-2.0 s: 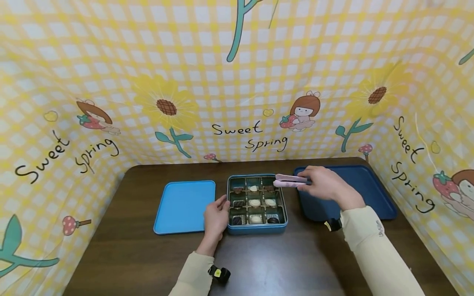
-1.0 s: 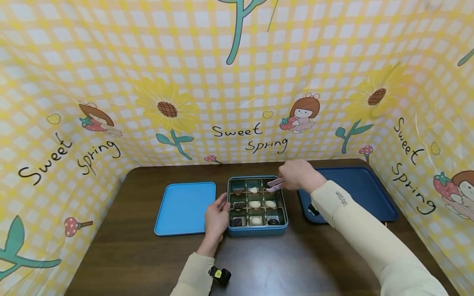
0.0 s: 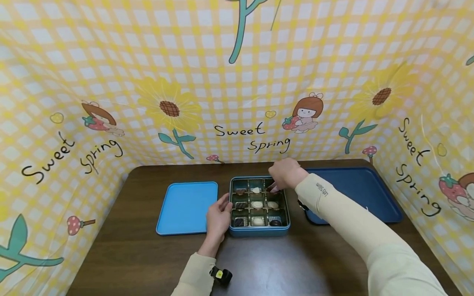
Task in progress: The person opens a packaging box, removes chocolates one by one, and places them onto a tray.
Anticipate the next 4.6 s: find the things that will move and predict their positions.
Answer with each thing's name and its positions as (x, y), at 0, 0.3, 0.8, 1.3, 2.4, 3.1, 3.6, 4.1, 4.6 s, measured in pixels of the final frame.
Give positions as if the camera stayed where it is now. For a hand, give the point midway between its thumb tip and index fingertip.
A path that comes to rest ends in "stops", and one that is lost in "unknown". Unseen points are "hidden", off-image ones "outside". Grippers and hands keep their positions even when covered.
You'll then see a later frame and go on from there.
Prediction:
pink tongs: (275, 187) (274, 188) (274, 188) (274, 187) (278, 177) (303, 167) (316, 171) (314, 178) (313, 181)
brown rectangular chocolate: (271, 191) (271, 191) (272, 191) (271, 190) (273, 179) (297, 170) (310, 173) (308, 180) (308, 182)
right hand: (269, 183) (268, 183) (268, 183) (268, 187) (278, 174) (304, 168) (313, 171) (310, 178) (309, 181)

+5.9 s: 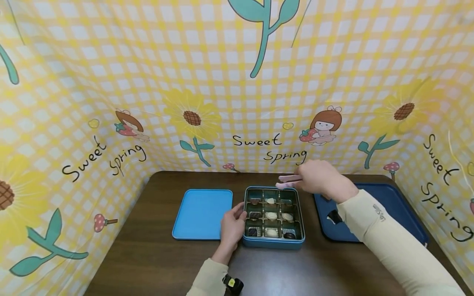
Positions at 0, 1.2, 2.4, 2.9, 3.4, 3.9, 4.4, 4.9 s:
pink tongs: (290, 181) (275, 196) (271, 199) (272, 199) (271, 198) (274, 197) (279, 191) (287, 186)
white heart-shaped chocolate: (270, 201) (270, 201) (270, 201) (270, 200) (270, 200) (270, 199) (272, 194) (280, 190)
right hand: (287, 184) (271, 194) (266, 195) (265, 192) (266, 197) (272, 193) (279, 188) (286, 187)

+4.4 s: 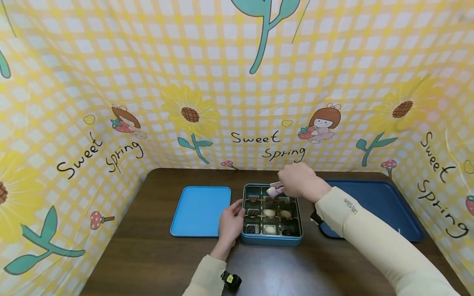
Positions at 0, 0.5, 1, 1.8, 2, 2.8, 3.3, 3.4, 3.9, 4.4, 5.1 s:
pink tongs: (278, 188) (286, 183) (295, 183) (309, 182) (312, 182) (326, 184) (336, 187) (338, 188) (342, 193) (342, 194) (334, 182)
white heart-shaped chocolate: (271, 192) (279, 188) (287, 186) (302, 185) (304, 186) (318, 187) (329, 190) (331, 190) (335, 194) stops
right hand: (278, 185) (285, 185) (293, 185) (310, 185) (313, 186) (322, 186) (333, 188) (335, 189) (337, 192) (337, 192) (332, 182)

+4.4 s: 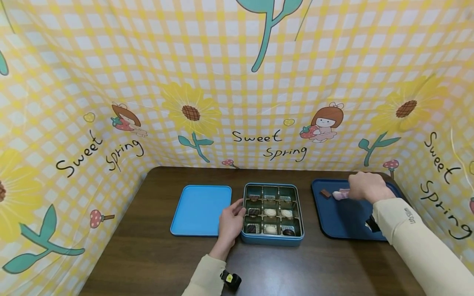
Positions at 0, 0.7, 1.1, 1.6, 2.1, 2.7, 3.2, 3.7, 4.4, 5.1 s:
pink tongs: (344, 194) (336, 182) (310, 177) (276, 182) (265, 188) (261, 192) (257, 193) stops
right hand: (339, 192) (334, 182) (310, 181) (273, 184) (263, 188) (259, 192) (252, 192) (248, 194) (248, 195) (252, 192)

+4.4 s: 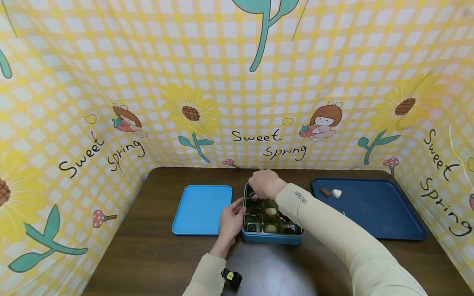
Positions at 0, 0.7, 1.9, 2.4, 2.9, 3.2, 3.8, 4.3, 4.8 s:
pink tongs: (255, 196) (256, 193) (268, 181) (287, 179) (308, 179) (318, 178) (337, 180) (350, 183) (355, 190)
brown rectangular chocolate: (254, 197) (253, 194) (263, 183) (280, 181) (301, 180) (310, 179) (329, 181) (343, 184) (349, 191)
right hand: (248, 194) (252, 191) (267, 181) (284, 179) (305, 180) (315, 180) (333, 181) (346, 184) (352, 190)

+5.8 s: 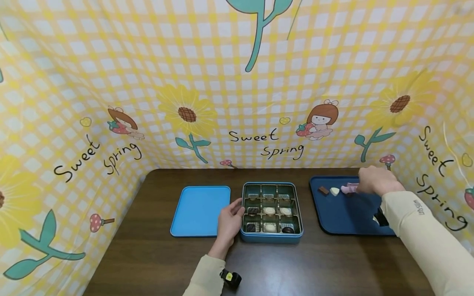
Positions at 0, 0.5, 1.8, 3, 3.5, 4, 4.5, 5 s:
pink tongs: (351, 188) (335, 167) (279, 179) (256, 206) (255, 208) (252, 210) stops
right hand: (349, 188) (333, 171) (278, 184) (258, 206) (255, 205) (248, 208) stops

